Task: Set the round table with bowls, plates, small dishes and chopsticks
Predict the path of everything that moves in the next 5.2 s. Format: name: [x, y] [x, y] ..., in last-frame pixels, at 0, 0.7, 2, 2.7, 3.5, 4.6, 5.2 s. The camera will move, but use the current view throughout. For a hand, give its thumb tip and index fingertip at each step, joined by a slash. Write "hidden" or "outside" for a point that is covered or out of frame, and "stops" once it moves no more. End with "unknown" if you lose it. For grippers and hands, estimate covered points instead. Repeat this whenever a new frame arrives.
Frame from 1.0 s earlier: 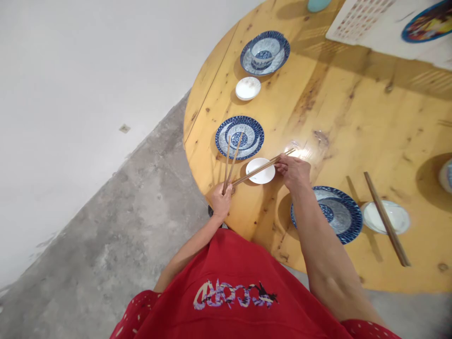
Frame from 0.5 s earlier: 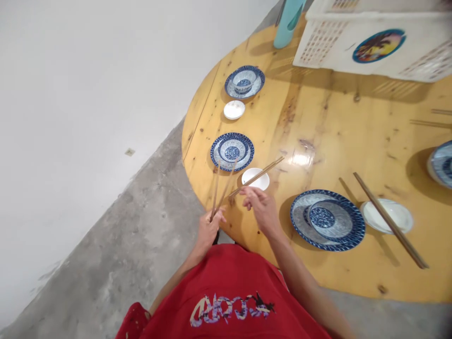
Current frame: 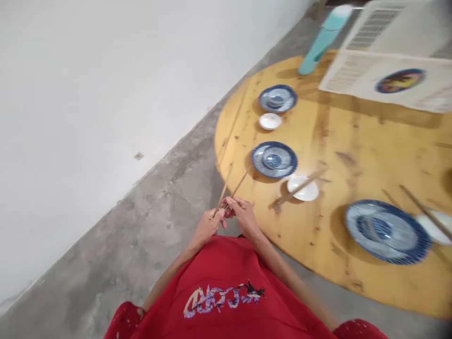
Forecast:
pair of wooden chopsticks: [230, 191] [178, 160] [247, 94] [258, 87] [260, 92] [273, 100] [273, 100]
left hand: [226, 208]/[226, 225] [188, 183]/[190, 197] [226, 117]/[222, 126] [237, 104]/[233, 116] [235, 112]/[232, 117] [247, 116]/[245, 121] [248, 116]/[245, 120]
right hand: [227, 196]/[225, 204] [182, 170]/[184, 176] [259, 106]/[258, 116] [272, 104]/[270, 111] [275, 108]/[273, 113] [287, 117]/[287, 118] [288, 116]/[287, 118]

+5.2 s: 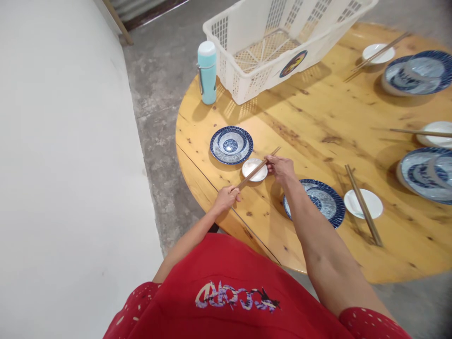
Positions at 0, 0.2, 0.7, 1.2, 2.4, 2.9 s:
left hand: [238, 190]/[239, 195] [238, 191]/[239, 196] [219, 185]/[219, 192] [243, 185]/[237, 181] [244, 184]/[237, 184] [237, 184]/[228, 182]
right hand: [263, 156]/[266, 159] [262, 156]/[266, 159] [280, 161]/[279, 164] [264, 210]/[262, 208] [268, 227]/[266, 226] [267, 232]/[265, 230]

